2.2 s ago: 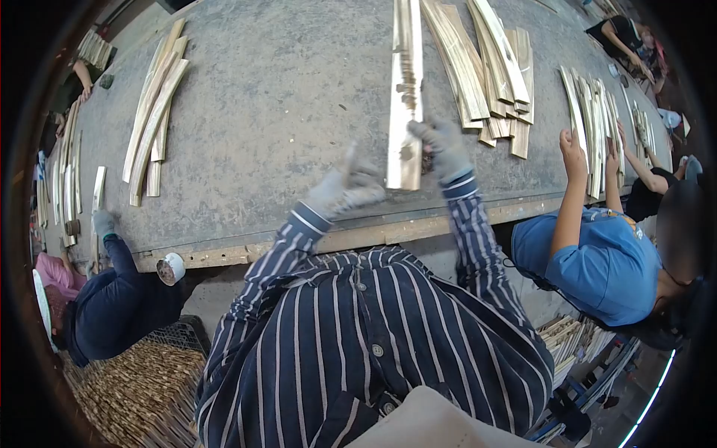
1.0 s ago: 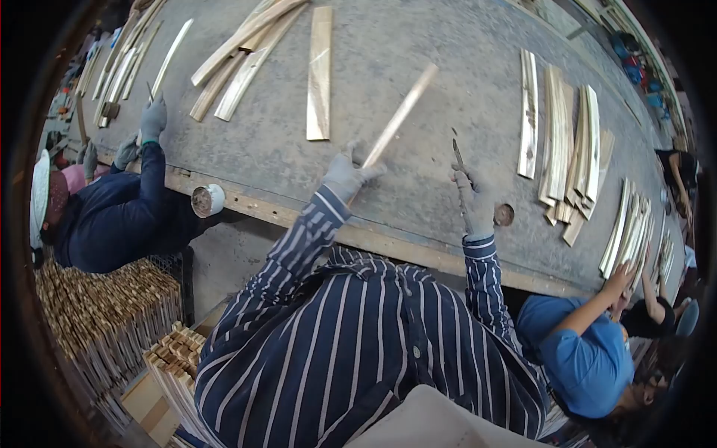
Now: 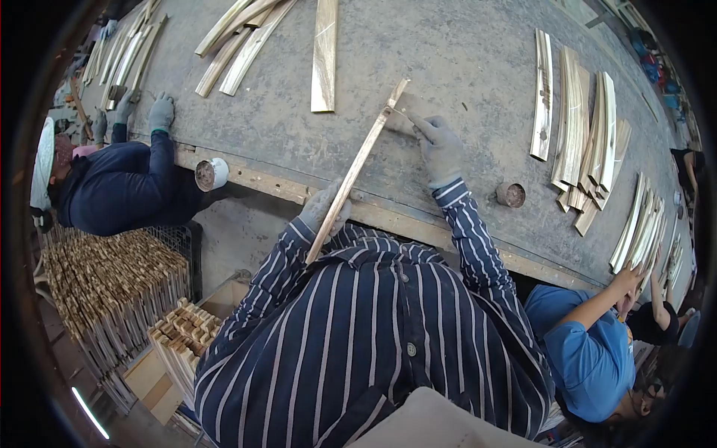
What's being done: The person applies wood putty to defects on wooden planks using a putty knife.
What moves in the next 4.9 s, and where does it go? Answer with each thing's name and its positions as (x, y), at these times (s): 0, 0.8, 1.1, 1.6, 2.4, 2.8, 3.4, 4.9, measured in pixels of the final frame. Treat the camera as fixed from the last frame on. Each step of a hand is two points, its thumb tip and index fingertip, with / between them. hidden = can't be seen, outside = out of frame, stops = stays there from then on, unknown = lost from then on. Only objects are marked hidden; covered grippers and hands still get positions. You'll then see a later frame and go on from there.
putty knife: (403, 115) (422, 143) (456, 130) (516, 109) (473, 92) (479, 107) (438, 112) (505, 175)
brown plank with chalk squiggle: (358, 166) (369, 112) (385, 111) (507, 78) (517, 81) stops
tan wooden plank: (325, 54) (325, 54) (325, 54) (324, 38) (444, 73) (483, 76) stops
pale plank with chalk mark: hidden hidden hidden hidden hidden outside (376, 14) (467, 116)
pinkish wooden plank: hidden hidden hidden hidden (258, 2) outside (389, 47) (392, 93)
yellowish plank with chalk loop: hidden hidden hidden hidden hidden outside (386, 5) (393, 42)
plank with chalk circle and rough brown patch: hidden hidden hidden hidden hidden hidden outside (363, 41)
light plank with chalk line: hidden hidden hidden hidden hidden (274, 29) (334, 101) (325, 120)
curved light wooden plank: hidden hidden hidden hidden hidden hidden (283, 70) (302, 114)
left hand: (334, 180)/(354, 197) (354, 112)/(388, 113) (366, 105)/(406, 105) (337, 91)/(309, 73) (304, 80)/(297, 74) outside (367, 38)/(342, 35) (357, 144)/(334, 121)
right hand: (418, 130)/(411, 116) (423, 158)/(418, 164) (391, 176)/(393, 184) (501, 117)/(504, 116) (446, 107)/(446, 101) (472, 108)/(482, 105) (433, 119)/(442, 114) (477, 191)/(472, 178)

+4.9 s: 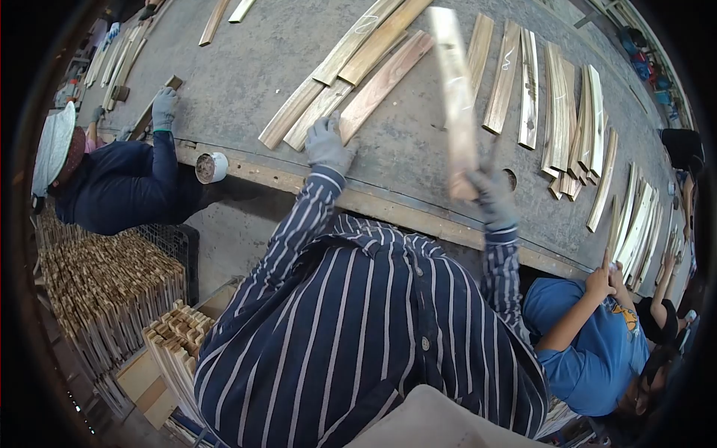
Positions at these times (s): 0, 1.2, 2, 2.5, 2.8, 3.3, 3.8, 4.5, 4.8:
putty knife: (493, 155) (427, 134) (405, 116) (408, 135) hidden hidden hidden (426, 121) (391, 132)
pale plank with chalk mark: (454, 101) (555, 104) stops
pinkish wooden plank: (384, 85) (361, 156) (360, 154) (388, 131) (488, 85) (495, 83) stops
yellowish plank with chalk loop: (383, 39) (383, 39) (383, 39) (383, 39) (384, 31) (383, 68) (388, 97) (524, 84) (524, 84)
plank with chalk circle and rough brown patch: (355, 39) (355, 39) (355, 39) (355, 39) (355, 39) (355, 39) (355, 39) (371, 81) (384, 120)
left hand: (352, 135)/(330, 113) (316, 227)/(313, 201) (312, 231)/(310, 203) (346, 214)/(337, 187) (381, 98)/(366, 72) (344, 121)/(354, 118) (370, 167)/(365, 148) (352, 151)/(335, 123) (363, 185)/(343, 148)
right hand: (468, 170)/(463, 161) (427, 146)/(425, 130) (420, 135)/(407, 116) (393, 149)/(399, 140) (487, 98)/(492, 106) (407, 118)/(394, 119) (387, 144)/(385, 143) (431, 136)/(431, 120) (406, 155)/(398, 133)

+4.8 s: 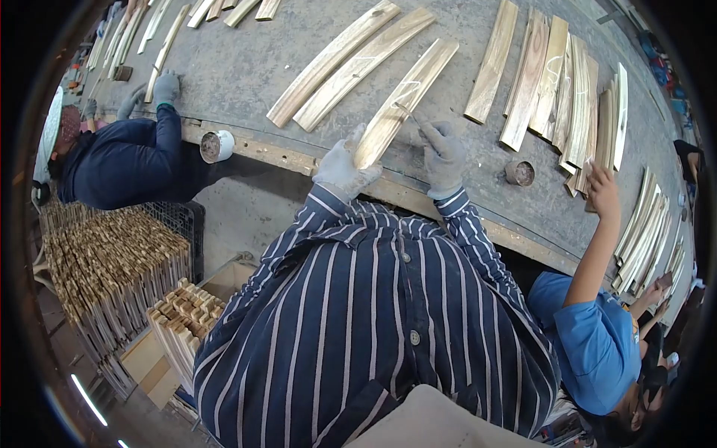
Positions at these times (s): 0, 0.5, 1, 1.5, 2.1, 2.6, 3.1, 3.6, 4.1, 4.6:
putty knife: (410, 115) (422, 134) (407, 128) (402, 133) (427, 128) (546, 80) (421, 125) hidden hidden hidden
plank with chalk circle and rough brown patch: (404, 103) (407, 102) (407, 103) (407, 104) (388, 109) (533, 72) (551, 79) stops
light plank with chalk line: (361, 67) (361, 67) (361, 67) (361, 67) (361, 67) (371, 60) (372, 103) (380, 97) (548, 99) (576, 110)
curved light wooden plank: (328, 62) (328, 62) (328, 62) (328, 62) (328, 62) (328, 62) (328, 62) (328, 62) (361, 57) (373, 95)
left hand: (377, 169)/(357, 129) (377, 168)/(357, 126) (374, 166)/(356, 123) (371, 167)/(355, 121) (340, 143)/(374, 152) (328, 119)/(316, 91) (335, 150)/(357, 151) (358, 164)/(365, 156) (334, 119)/(316, 96) (355, 162)/(334, 132)
right hand: (424, 140)/(418, 117) (440, 159)/(429, 139) (431, 154)/(417, 133) (426, 158)/(413, 140) (413, 139)/(407, 140) (531, 91)/(539, 92) (411, 136)/(410, 145) (380, 133)/(379, 119) (546, 123)/(550, 116) (553, 114)/(556, 105)

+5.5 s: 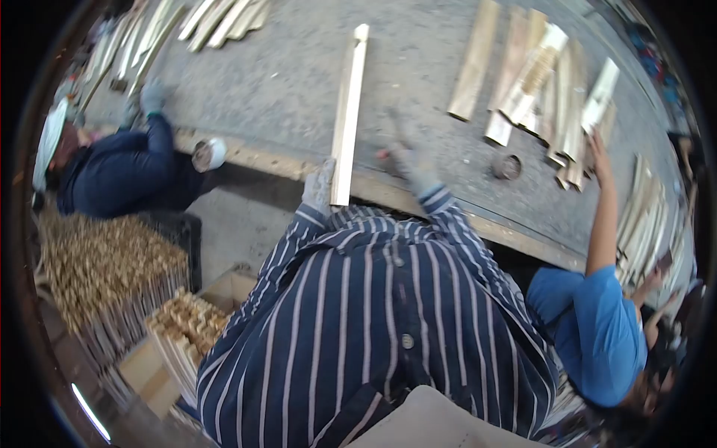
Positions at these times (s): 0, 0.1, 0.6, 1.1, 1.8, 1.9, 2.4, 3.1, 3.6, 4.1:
putty knife: (397, 125) (384, 127) hidden hidden (394, 86) (367, 87) (327, 91) hidden hidden (346, 86)
small putty tin: (506, 167) (506, 167) (506, 167) (473, 156) (412, 114) (403, 109) stops
curved light wooden plank: (348, 114) (379, 108) (562, 98) (552, 87) (552, 87) (552, 87) (552, 87) (552, 87) hidden hidden
tan plank with putty spot: hidden hidden hidden outside (308, 59) (310, 72) (310, 110) (445, 66) (511, 68) (511, 68)
reddish plank with circled knot: hidden hidden hidden hidden (249, 0) (249, 0) (249, 0) (249, 0) outside (298, 68)
left hand: (332, 162)/(333, 154) (359, 155)/(367, 155) (422, 172)/(420, 156) (264, 26)/(248, 18) (276, 89)/(307, 94) (276, 108)/(310, 115) (275, 158)/(291, 169) (295, 48)/(281, 45) (298, 41)/(282, 34) (288, 126)/(310, 130)
right hand: (386, 147)/(383, 144) (373, 140)/(383, 141) (559, 122)/(578, 125) (464, 158)/(481, 144) (379, 96)/(386, 89) (355, 96)/(362, 93) (316, 100)/(314, 109) (441, 55)/(443, 57) (457, 66)/(467, 59) (335, 98)/(333, 102)

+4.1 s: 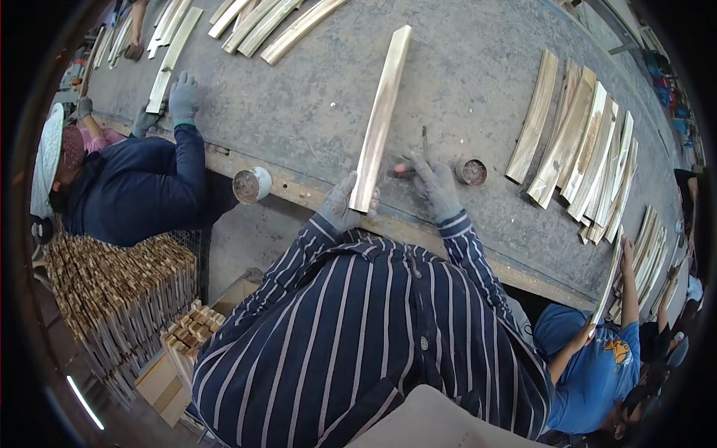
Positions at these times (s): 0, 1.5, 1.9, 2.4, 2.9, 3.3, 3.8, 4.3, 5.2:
putty knife: (425, 144) (410, 143) (378, 128) (377, 124) (431, 128) (424, 126) hidden hidden (415, 144)
reddish plank with circled knot: (380, 118) (366, 146) (359, 137) (358, 136) (373, 123) (424, 95) (463, 86) (586, 135) (580, 135)
pale plank with puttied knot: hidden hidden hidden hidden hidden outside outside outside (330, 107)
streaked tan plank: hidden hidden hidden hidden hidden hidden hidden outside (374, 84)
left hand: (354, 173)/(374, 177) (350, 207)/(350, 184) (356, 216)/(343, 182) (347, 217)/(338, 183) (355, 188)/(368, 177) (388, 153)/(417, 159) (414, 115)/(410, 112) (264, 29)/(261, 23) (336, 149)/(344, 146)
right hand: (415, 158)/(406, 156) (413, 165)/(411, 153) (402, 147)/(387, 127) (404, 144)/(387, 127) (415, 150)/(410, 155) (407, 150)/(422, 138) (477, 115)/(469, 115) (586, 153)/(591, 151) (414, 162)/(412, 154)

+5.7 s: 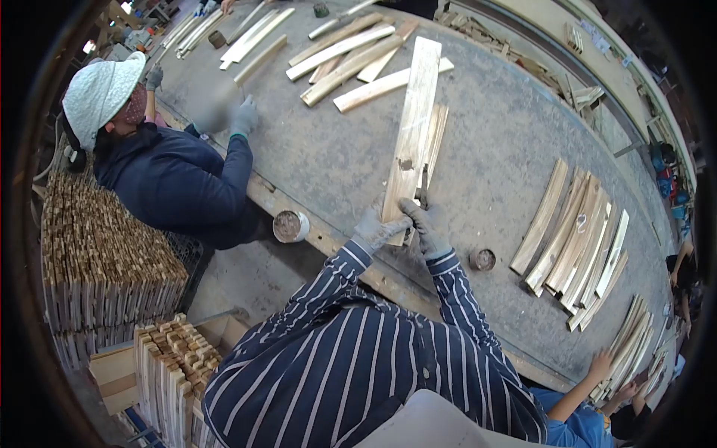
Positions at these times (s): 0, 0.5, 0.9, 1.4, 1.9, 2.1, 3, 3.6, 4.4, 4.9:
putty knife: (423, 185) (417, 171) hidden hidden hidden hidden hidden hidden hidden hidden
pale plank with puttied knot: (411, 137) (413, 105) (477, 126) (465, 135) (461, 124) (460, 124) outside (337, 51) stops
pale pink-grained plank: hidden hidden (364, 73) (366, 74) (376, 74) (379, 82) (395, 99) (389, 111) (387, 114) (387, 118)
whitish wooden plank: (387, 85) (387, 85) (387, 85) (387, 85) (387, 85) (400, 84) (409, 96) (403, 116) (409, 95) (413, 82)
left hand: (408, 218)/(402, 199) (377, 144)/(374, 141) (378, 109)/(373, 104) (373, 96)/(358, 83) (371, 104)/(352, 93) (378, 115)/(361, 104) (402, 147)/(377, 131) stops
right hand: (403, 199)/(404, 194) (424, 181)/(433, 172) (464, 175)/(482, 164) (463, 176)/(478, 157) (465, 157)/(479, 139) (461, 162)/(475, 147) (355, 2)/outside (379, 70)/(373, 61) (381, 76)/(373, 60) (376, 80)/(370, 67)

